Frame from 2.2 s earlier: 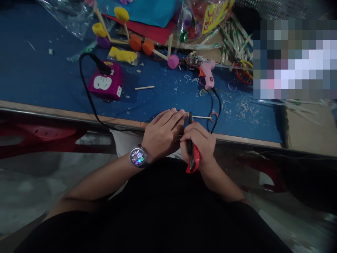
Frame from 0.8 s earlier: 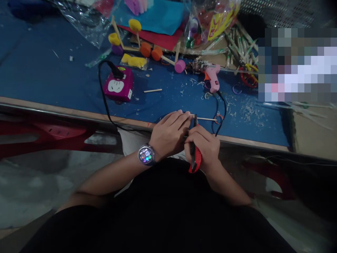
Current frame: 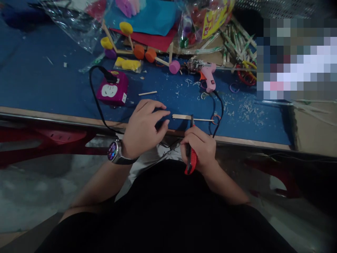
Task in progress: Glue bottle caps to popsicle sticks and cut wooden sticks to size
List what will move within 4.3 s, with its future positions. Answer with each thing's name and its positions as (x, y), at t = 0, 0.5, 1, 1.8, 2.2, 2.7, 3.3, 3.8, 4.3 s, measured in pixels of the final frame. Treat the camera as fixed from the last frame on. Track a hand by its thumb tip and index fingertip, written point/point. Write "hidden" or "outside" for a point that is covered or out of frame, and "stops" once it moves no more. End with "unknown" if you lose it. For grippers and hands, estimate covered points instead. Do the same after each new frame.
red and black utility knife: (191, 148) (190, 148) (191, 148) (194, 152) (200, 157) (202, 148) (198, 148) (192, 147) (193, 150)
left hand: (166, 119)/(171, 113) (169, 121)/(174, 120) (184, 136)/(192, 118) (185, 134)/(191, 118) (188, 135)/(190, 118) (187, 135)/(190, 118) (186, 134)/(191, 118) stops
right hand: (186, 140)/(183, 147) (184, 140)/(182, 147) (187, 141)/(183, 148) (187, 145)/(184, 152) (191, 148)/(189, 155) (190, 140)/(190, 147) (188, 141)/(187, 147) (186, 142)/(185, 150) (187, 142)/(184, 150)

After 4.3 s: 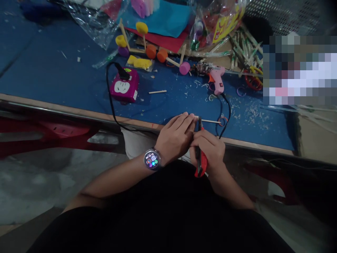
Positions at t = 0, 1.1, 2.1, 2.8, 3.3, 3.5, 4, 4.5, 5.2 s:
red and black utility knife: (200, 150) (199, 149) (200, 151) (199, 149) (197, 150) (196, 146) (196, 145) (196, 147) (233, 127)
right hand: (194, 141)/(192, 149) (194, 141)/(192, 149) (194, 141)/(192, 148) (193, 141)/(191, 149) (191, 143)/(190, 151) (193, 140)/(191, 149) (193, 140)/(191, 149) (192, 141)/(190, 150) (225, 125)/(216, 118)

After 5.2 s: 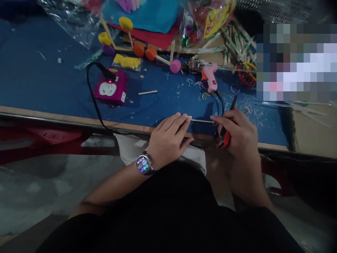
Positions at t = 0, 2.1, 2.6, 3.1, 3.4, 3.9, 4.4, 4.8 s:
red and black utility knife: (227, 126) hidden (253, 134) (230, 137) (217, 138) (213, 139) (215, 138) (212, 139)
left hand: (191, 138)/(192, 119) (186, 125)/(184, 126) (183, 140)/(192, 126) (185, 145)/(196, 125) (188, 144)/(199, 123) (190, 144)/(198, 123) (196, 144)/(197, 122) (195, 143)/(197, 121)

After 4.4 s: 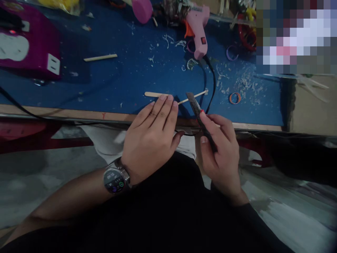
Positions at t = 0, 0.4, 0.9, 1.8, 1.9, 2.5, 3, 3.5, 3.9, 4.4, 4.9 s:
red and black utility knife: (203, 123) (199, 125) (198, 123) (200, 123) (205, 121) (200, 124) (199, 125) (196, 122) (197, 125) (194, 122) (198, 126)
left hand: (179, 132)/(180, 103) (179, 130)/(180, 102) (178, 130)/(181, 101) (178, 130)/(183, 100) (178, 129)/(182, 99) (178, 128)/(183, 98) (181, 129)/(185, 99) (179, 127)/(183, 98) (175, 125)/(181, 99) stops
right hand: (204, 139)/(201, 112) (201, 141)/(197, 113) (200, 140)/(196, 112) (204, 138)/(199, 110) (206, 137)/(203, 109) (201, 141)/(199, 113) (202, 143)/(198, 113) (199, 137)/(192, 108) (201, 141)/(191, 114) stops

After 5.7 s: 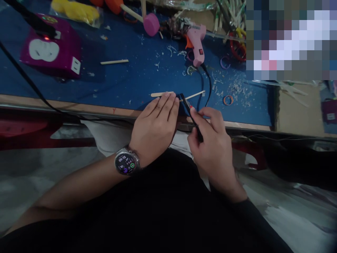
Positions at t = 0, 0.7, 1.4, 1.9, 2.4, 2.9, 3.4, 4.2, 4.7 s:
red and black utility knife: (193, 117) (193, 118) (193, 119) (193, 118) (197, 121) (195, 118) (197, 123) (199, 124) (208, 126)
right hand: (197, 131)/(188, 110) (197, 131)/(187, 110) (197, 131)/(187, 110) (198, 131)/(188, 110) (200, 133)/(190, 111) (201, 132)/(191, 110) (202, 133)/(191, 111) (204, 136)/(192, 114) (210, 136)/(204, 113)

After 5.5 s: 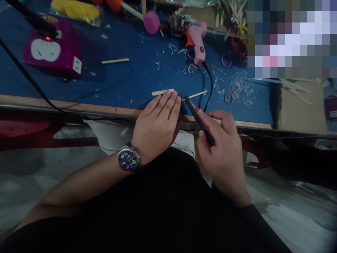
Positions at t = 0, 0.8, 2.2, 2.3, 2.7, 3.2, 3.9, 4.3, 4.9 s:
red and black utility knife: (201, 122) (197, 119) (199, 122) (195, 116) (196, 117) (196, 120) stops
right hand: (203, 133)/(196, 110) (200, 129)/(191, 107) (201, 130)/(190, 109) (201, 129)/(191, 108) (200, 130)/(189, 109) (198, 131)/(189, 109) (199, 134)/(189, 112) (198, 133)/(189, 112) (195, 138)/(189, 115)

